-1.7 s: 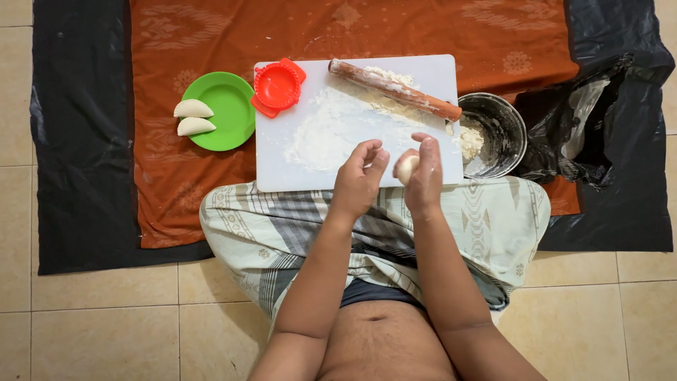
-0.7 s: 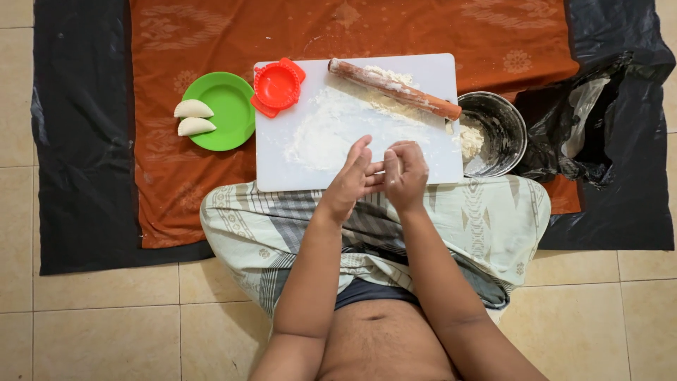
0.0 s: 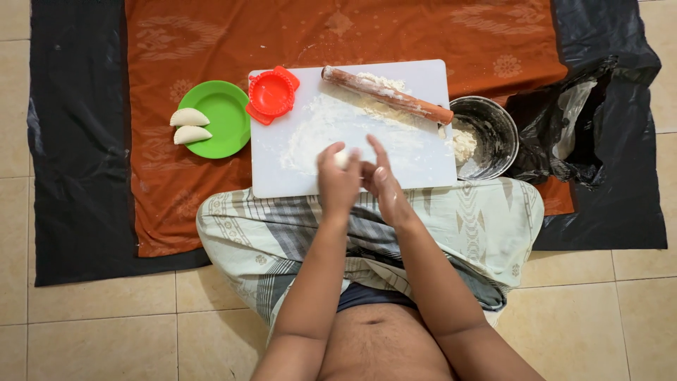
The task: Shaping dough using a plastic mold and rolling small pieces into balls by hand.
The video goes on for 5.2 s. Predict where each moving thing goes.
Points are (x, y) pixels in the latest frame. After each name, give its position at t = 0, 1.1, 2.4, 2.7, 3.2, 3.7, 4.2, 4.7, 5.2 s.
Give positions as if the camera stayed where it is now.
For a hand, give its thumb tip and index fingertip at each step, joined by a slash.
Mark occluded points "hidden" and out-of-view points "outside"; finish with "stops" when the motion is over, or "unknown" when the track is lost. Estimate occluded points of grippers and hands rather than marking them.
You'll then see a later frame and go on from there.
small white dough ball: (342, 160) (388, 178) (400, 174) (393, 178) (391, 176) (388, 174) (386, 172) (317, 165) (347, 170)
left hand: (358, 154)/(343, 147) (366, 150)/(362, 146) (369, 152)/(371, 151) (383, 157)/(375, 151) (339, 150)/(343, 164) (367, 151)/(367, 141) (379, 158)/(367, 146) (323, 142)/(327, 151) (358, 144)/(366, 150)
right hand: (384, 169)/(368, 137) (362, 174)/(376, 180) (412, 150)/(407, 147) (413, 147)/(396, 150) (376, 162)/(365, 155) (396, 156)/(384, 158) (395, 150)/(384, 152) (351, 179)/(347, 149) (367, 162)/(359, 169)

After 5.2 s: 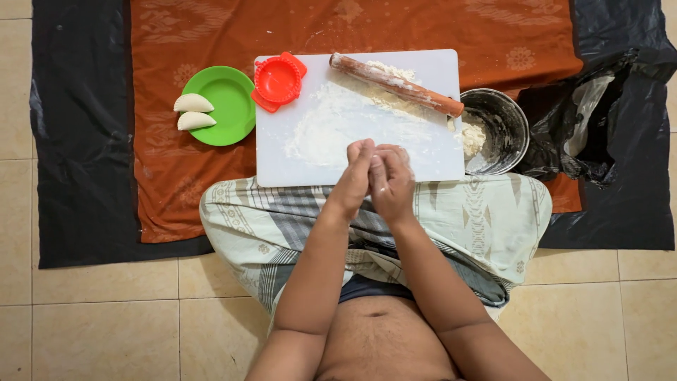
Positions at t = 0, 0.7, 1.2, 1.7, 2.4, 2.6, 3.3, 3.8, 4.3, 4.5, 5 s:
small white dough ball: (354, 163) (397, 170) (347, 164) (372, 169) (404, 175) (372, 158) (390, 172) (402, 182) (360, 156) (365, 161) (379, 174)
left hand: (367, 138)/(374, 143) (385, 150)/(382, 143) (340, 139)/(349, 153) (369, 138)/(361, 133) (395, 161)/(381, 151) (386, 153)/(373, 142) (359, 138)/(363, 142) (374, 149)/(375, 148) (382, 155)/(364, 136) (351, 139)/(354, 149) (370, 140)/(368, 138)
right hand: (376, 156)/(367, 162) (424, 139)/(394, 157) (385, 161)/(373, 149) (387, 159)/(374, 152) (416, 146)/(396, 151) (410, 144)/(392, 131) (369, 168)/(361, 155) (397, 155)/(399, 172) (416, 144)/(384, 128) (413, 152)/(374, 142) (390, 165)/(373, 153)

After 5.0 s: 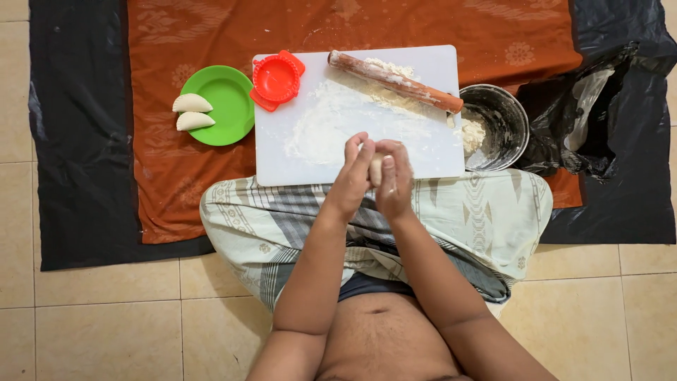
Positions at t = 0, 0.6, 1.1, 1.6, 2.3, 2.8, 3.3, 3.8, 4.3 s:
small white dough ball: (377, 170) (357, 164) (340, 159) (391, 163) hidden hidden (401, 179) hidden hidden
left hand: (367, 137)/(366, 134) (395, 151)/(373, 137) (320, 130)/(340, 140) (381, 146)/(376, 139) (327, 130)/(337, 148) (376, 139)/(369, 137) (375, 142)/(378, 140) (336, 132)/(341, 150) (368, 137)/(371, 144)
right hand: (388, 161)/(371, 149) (396, 141)/(384, 149) (382, 154)/(371, 146) (403, 142)/(388, 141) (373, 162)/(361, 137) (373, 152)/(366, 152) (410, 141)/(407, 166) (376, 154)/(364, 142) (370, 165)/(366, 164)

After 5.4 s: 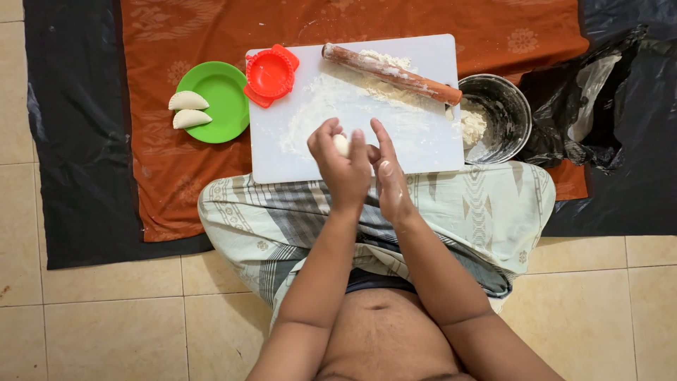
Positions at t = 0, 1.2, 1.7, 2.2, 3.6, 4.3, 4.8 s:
small white dough ball: (341, 145) (392, 157) (338, 158) (391, 158) (321, 164) (388, 162) (387, 166)
left hand: (358, 132)/(338, 120) (376, 143)/(374, 133) (323, 130)/(344, 140) (365, 133)/(379, 132) (305, 130)/(324, 153) (345, 133)/(360, 137) (336, 134)/(349, 135)
right hand: (389, 166)/(374, 119) (414, 136)/(391, 131) (403, 151)/(373, 139) (373, 147)/(380, 150) (428, 133)/(380, 124) (393, 137)/(380, 153) (390, 140)/(383, 159)

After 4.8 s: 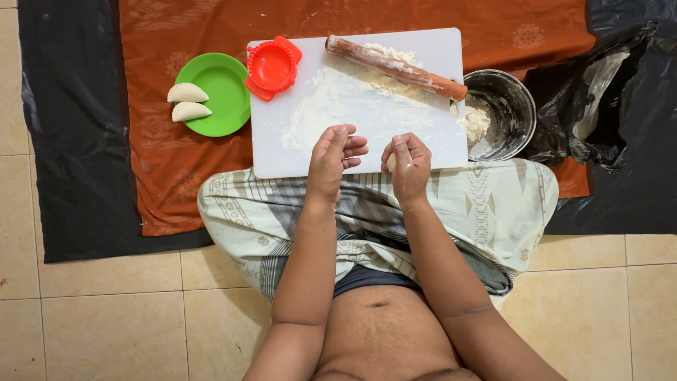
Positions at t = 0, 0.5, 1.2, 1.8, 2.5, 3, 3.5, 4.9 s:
small white dough ball: (392, 161) (398, 155) (385, 151) (377, 158) (390, 156) (394, 152) (385, 147) (374, 161)
left hand: (341, 127)/(354, 129) (344, 127)/(353, 128) (399, 151)/(387, 123) (367, 142)/(366, 121) (351, 171)/(378, 107) (312, 139)/(326, 109) (377, 140)/(367, 116) (328, 139)/(354, 103)
right hand: (397, 134)/(389, 154) (395, 143)/(397, 131) (430, 135)/(402, 115) (422, 169)/(423, 115) (402, 140)/(409, 119) (383, 142)/(399, 116) (432, 142)/(410, 110) (382, 148)/(393, 130)

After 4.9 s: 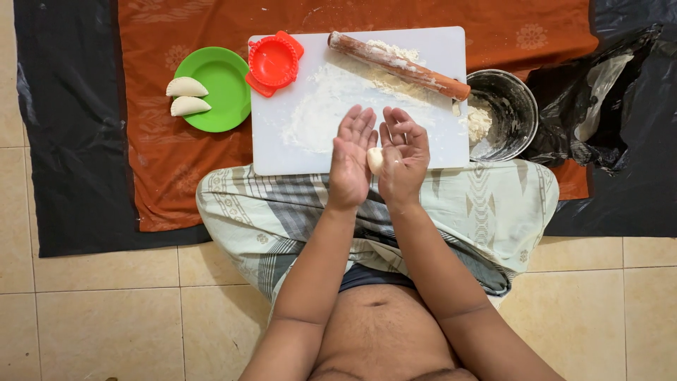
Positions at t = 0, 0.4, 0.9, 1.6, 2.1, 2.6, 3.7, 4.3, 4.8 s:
small white dough ball: (376, 161) (377, 155) (357, 155) (380, 152) (396, 153) (351, 149) (409, 140) (359, 80) hidden
left hand: (330, 138)/(356, 102) (383, 137)/(381, 114) (333, 127)/(330, 116) (354, 117)/(355, 112) (391, 145)/(382, 126) (364, 135)/(368, 136) (363, 117)/(366, 109) (334, 31)/(358, 57) (346, 81)/(362, 68)
right hand: (384, 148)/(395, 130) (427, 155)/(415, 104) (401, 149)/(398, 121) (394, 134)/(374, 137) (423, 127)/(388, 150) (385, 153)/(382, 144) (380, 131)/(402, 139) (395, 37)/(408, 17) (379, 95)/(374, 99)

